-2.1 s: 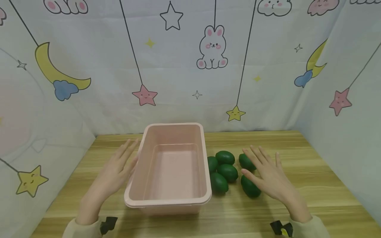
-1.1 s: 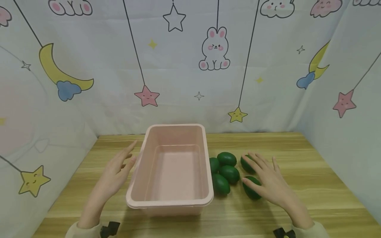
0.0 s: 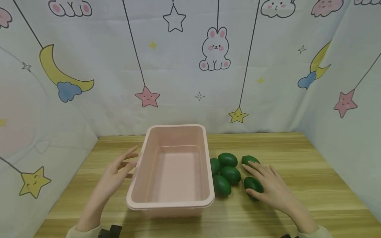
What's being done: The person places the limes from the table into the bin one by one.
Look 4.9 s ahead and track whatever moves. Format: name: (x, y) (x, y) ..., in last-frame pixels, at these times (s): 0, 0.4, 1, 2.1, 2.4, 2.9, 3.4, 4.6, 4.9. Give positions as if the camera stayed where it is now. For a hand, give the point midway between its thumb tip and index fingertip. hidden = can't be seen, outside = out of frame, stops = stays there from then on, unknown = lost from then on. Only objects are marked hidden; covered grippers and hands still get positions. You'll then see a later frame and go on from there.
green lime: (254, 188) (254, 188) (254, 188) (254, 188) (253, 188) (254, 188) (255, 189) (255, 182) (254, 179)
right hand: (240, 176) (240, 178) (240, 181) (242, 186) (242, 186) (242, 186) (243, 186) (243, 180) (241, 178)

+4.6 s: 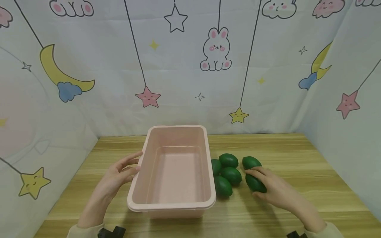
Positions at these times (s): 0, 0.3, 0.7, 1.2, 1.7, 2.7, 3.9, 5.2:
green lime: (257, 183) (255, 180) (253, 177) (251, 170) (247, 161) (231, 147) (206, 135) (191, 132)
right hand: (244, 181) (242, 179) (241, 176) (239, 170) (235, 161) (220, 147) (197, 138) (184, 134)

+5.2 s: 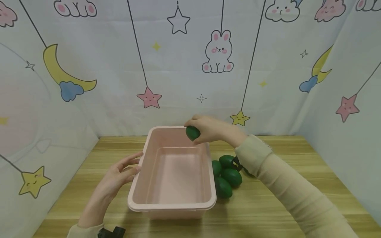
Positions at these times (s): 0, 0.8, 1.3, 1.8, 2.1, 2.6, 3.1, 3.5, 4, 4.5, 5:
green lime: (194, 133) (187, 140) (185, 145) (190, 153) (167, 162) stops
right hand: (186, 135) (181, 144) (181, 149) (183, 151) (183, 151) (183, 149) (185, 148) (185, 148) (188, 148) (194, 148) (199, 150)

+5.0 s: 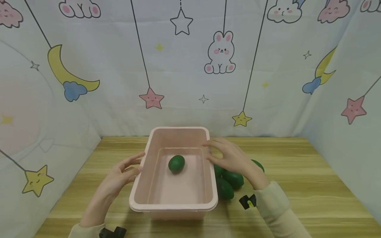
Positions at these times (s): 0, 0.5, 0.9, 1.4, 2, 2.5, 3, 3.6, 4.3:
right hand: (201, 151) (206, 153) (210, 155) (219, 156) (227, 158) (232, 156) (238, 156) (242, 157) (243, 161)

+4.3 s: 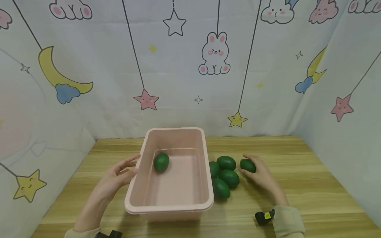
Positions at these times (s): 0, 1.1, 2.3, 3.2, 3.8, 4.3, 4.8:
green lime: (249, 166) (249, 167) (247, 166) (245, 159) (242, 155) (239, 151) (234, 148)
right hand: (238, 161) (240, 162) (237, 161) (236, 155) (233, 151) (229, 148) (224, 145)

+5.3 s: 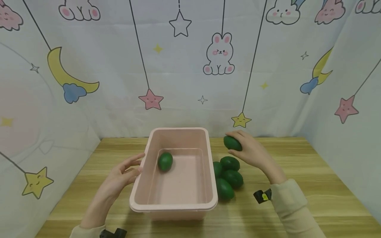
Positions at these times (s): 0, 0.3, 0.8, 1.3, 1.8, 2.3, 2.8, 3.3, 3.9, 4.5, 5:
green lime: (233, 144) (230, 142) (224, 139) (217, 137) (210, 135) (202, 136) (195, 138) (190, 138) (186, 138) (184, 150) (188, 174)
right hand: (223, 142) (219, 141) (212, 138) (207, 137) (200, 135) (193, 136) (187, 139) (181, 140) (177, 141) (175, 143) (178, 143)

